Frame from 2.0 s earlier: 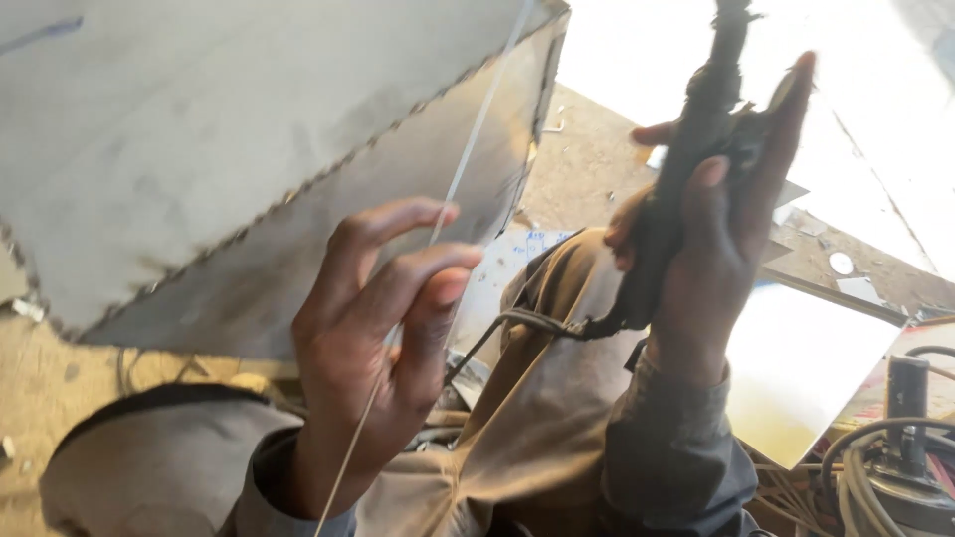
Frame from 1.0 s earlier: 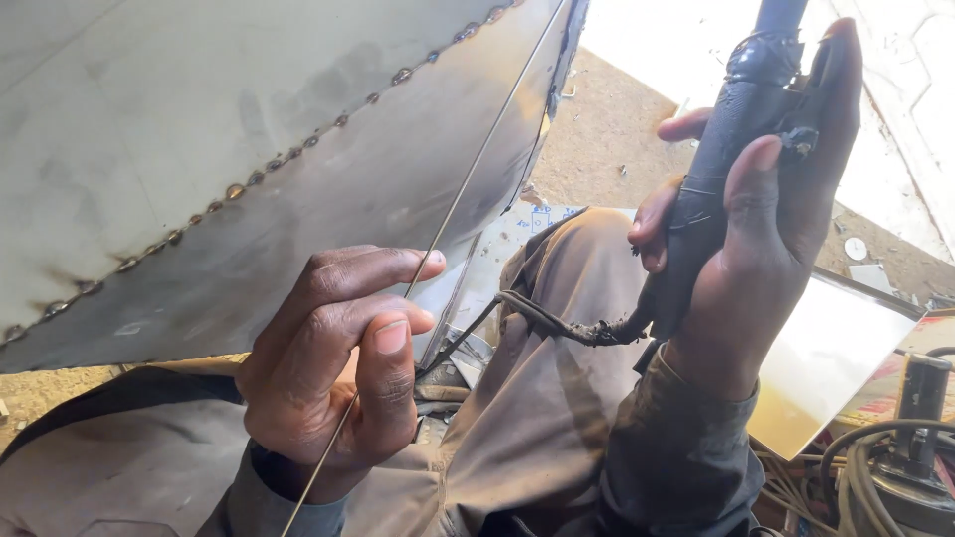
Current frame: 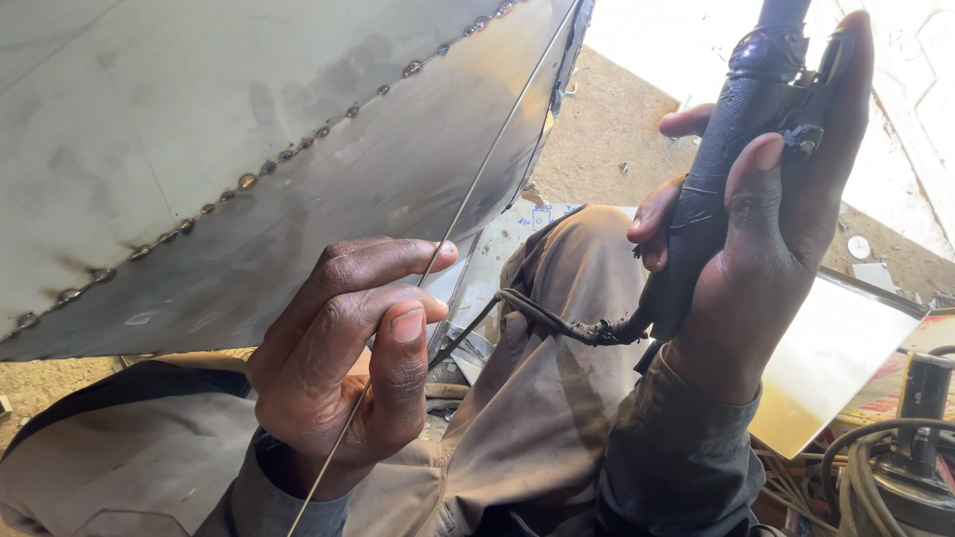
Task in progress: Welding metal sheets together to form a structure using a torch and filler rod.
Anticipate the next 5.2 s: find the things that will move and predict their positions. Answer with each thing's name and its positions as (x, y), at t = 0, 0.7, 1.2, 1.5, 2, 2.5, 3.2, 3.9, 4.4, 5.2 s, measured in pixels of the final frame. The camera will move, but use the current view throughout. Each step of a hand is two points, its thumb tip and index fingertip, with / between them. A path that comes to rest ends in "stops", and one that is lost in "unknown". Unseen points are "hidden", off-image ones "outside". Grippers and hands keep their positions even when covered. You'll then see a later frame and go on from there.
left hand: (400, 308)/(427, 316) (397, 296)/(423, 318) (387, 289)/(426, 335) (390, 279)/(428, 335) (383, 290)/(417, 337) (392, 287)/(418, 333) (406, 276)/(436, 325) stops

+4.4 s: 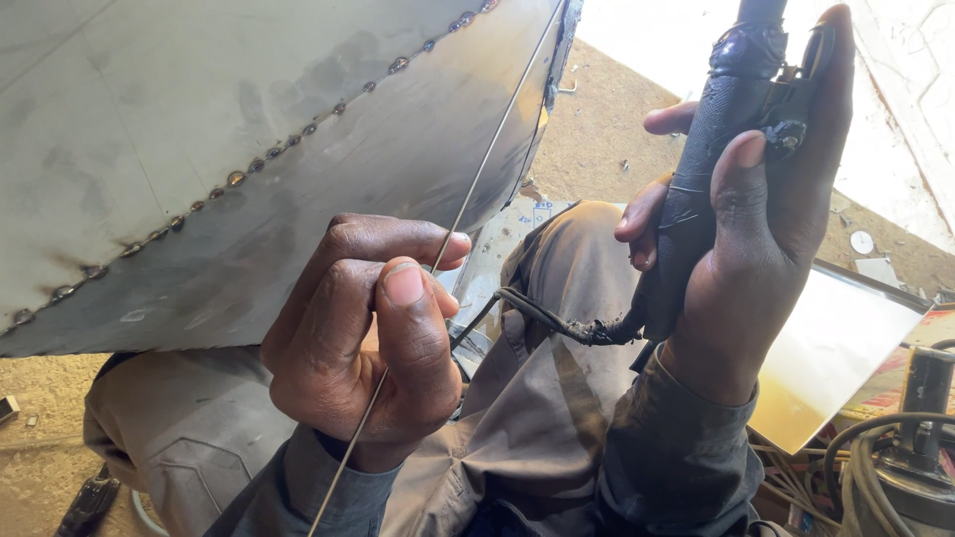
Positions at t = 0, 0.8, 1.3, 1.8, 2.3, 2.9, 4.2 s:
left hand: (390, 264)/(432, 312) (393, 262)/(432, 312) (398, 255)/(436, 306) (394, 258)/(432, 309) (394, 254)/(434, 300) (389, 257)/(429, 308) (411, 234)/(442, 283)
right hand: (755, 127)/(835, 29) (753, 129)/(829, 29) (746, 125)/(823, 25) (749, 126)/(823, 27) (746, 125)/(821, 27) (745, 126)/(815, 26) (738, 126)/(809, 25)

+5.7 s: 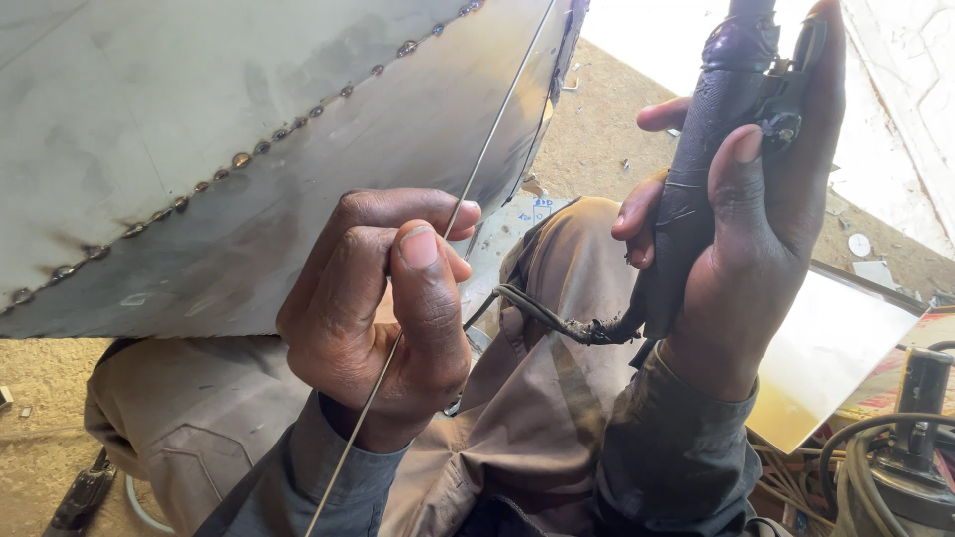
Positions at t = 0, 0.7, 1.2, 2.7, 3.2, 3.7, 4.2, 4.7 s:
thin metal filler rod: (431, 268) (427, 270) (423, 270) (451, 238) (422, 235) (411, 237) (407, 241) (405, 250)
left hand: (406, 233)/(443, 283) (399, 234)/(436, 289) (387, 245)/(428, 294) (394, 325)/(425, 319) (375, 306)/(413, 286) (365, 308)/(406, 287) (360, 308)/(400, 293) (347, 334)/(387, 320)
right hand: (748, 120)/(826, 22) (747, 121)/(814, 19) (744, 123)/(817, 23) (748, 114)/(809, 23) (748, 118)/(801, 21) stops

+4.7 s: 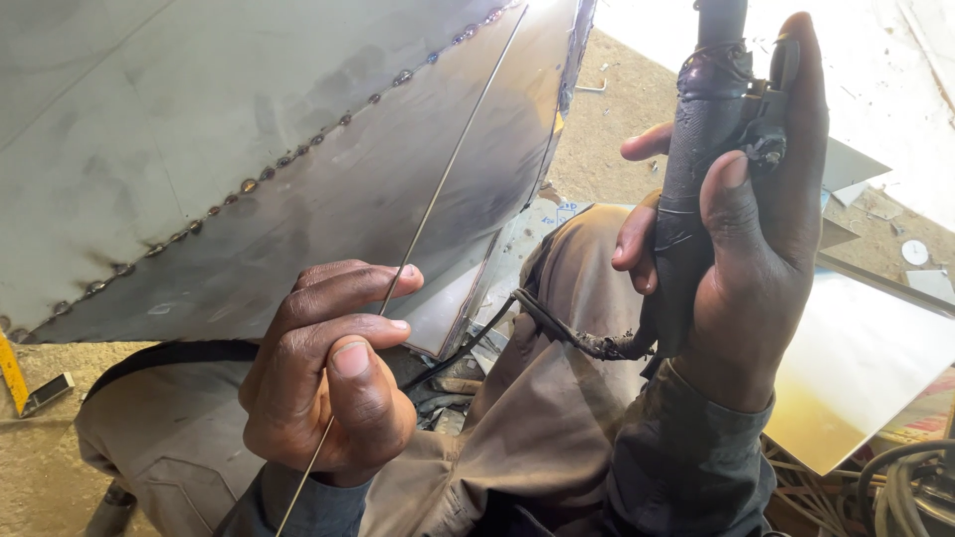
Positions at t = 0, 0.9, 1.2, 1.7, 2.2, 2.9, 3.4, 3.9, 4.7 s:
black welding torch: (695, 176) (686, 180) (685, 181) (680, 183) (678, 185) (674, 188) (669, 189) (665, 191) (658, 193)
thin metal filler rod: (401, 268) (390, 275) (387, 277) (384, 280) (380, 283) (375, 288) (364, 293) (362, 296) (357, 300)
left hand: (341, 350)/(385, 334) (336, 346)/(379, 336) (332, 348)/(377, 333) (323, 354)/(371, 343) (322, 358)/(370, 346) (308, 370)/(359, 356) (296, 376)/(347, 360) (292, 386)/(344, 372) (287, 379)/(341, 367)
right hand: (731, 149)/(807, 37) (725, 151)/(798, 35) (721, 157)/(795, 40) (714, 159)/(793, 37) (711, 161)/(787, 37) (704, 163)/(781, 38) (700, 169)/(779, 41) (698, 174)/(771, 45) (683, 178)/(765, 44)

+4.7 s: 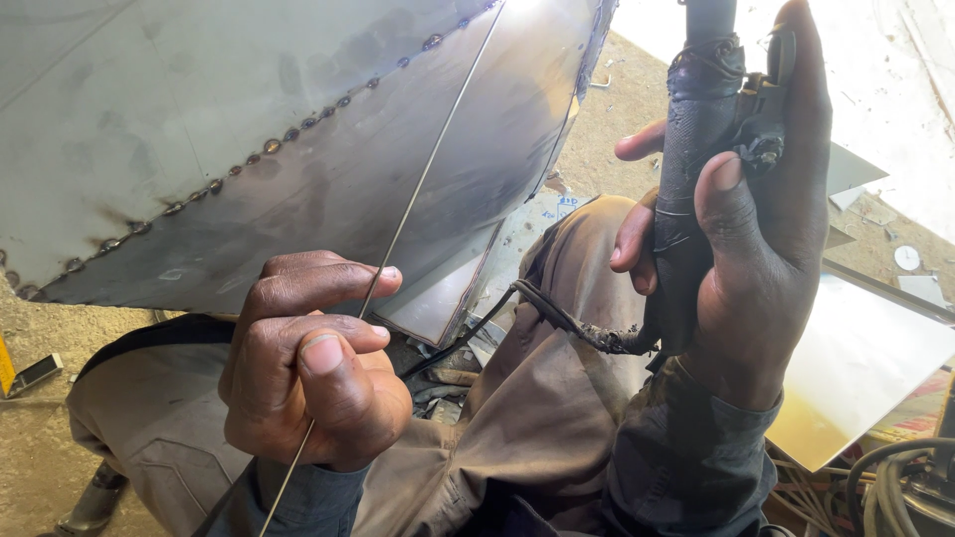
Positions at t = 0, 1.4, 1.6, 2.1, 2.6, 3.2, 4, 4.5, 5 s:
black welding torch: (688, 172) (678, 175) (677, 176) (674, 177) (670, 178) (666, 180) (661, 183) (657, 182) (652, 185)
thin metal filler rod: (380, 268) (372, 276) (370, 278) (367, 280) (362, 283) (346, 290) (342, 294) (341, 298) (332, 319)
left hand: (312, 343)/(360, 338) (304, 352)/(349, 351) (301, 353)/(350, 351) (298, 356)/(346, 354) (284, 367)/(341, 362) (251, 380)/(313, 384) (252, 378)/(311, 380) (251, 389)/(314, 385) (242, 405)/(310, 402)
right hand: (722, 151)/(801, 23) (713, 153)/(790, 20) (713, 157)/(784, 22) (707, 154)/(785, 22) (701, 162)/(777, 23) (697, 161)/(771, 25) (685, 173)/(764, 26) (679, 170)/(760, 23) (663, 178)/(760, 25)

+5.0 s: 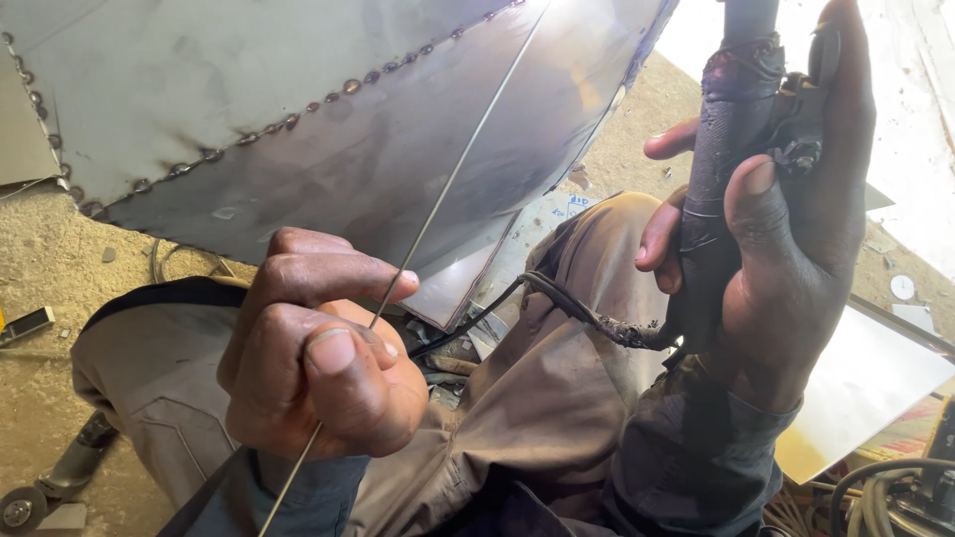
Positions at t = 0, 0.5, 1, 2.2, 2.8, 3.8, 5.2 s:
black welding torch: (722, 169) (724, 167) (713, 167) (701, 171) (696, 173) stops
thin metal filler rod: (403, 268) (392, 275) (374, 279) (363, 286) (359, 289) (355, 294) (352, 296)
left hand: (322, 339)/(366, 353) (317, 352)/(361, 369) (307, 347)/(352, 359) (269, 375)/(344, 359) (267, 373)/(342, 358) (276, 349)/(346, 352) (272, 361)/(343, 355)
right hand: (752, 155)/(848, 18) (750, 152)/(853, 21) (741, 158)/(838, 21) (717, 165)/(828, 20) (718, 170)/(821, 18) (712, 174)/(817, 18) (714, 165)/(810, 25)

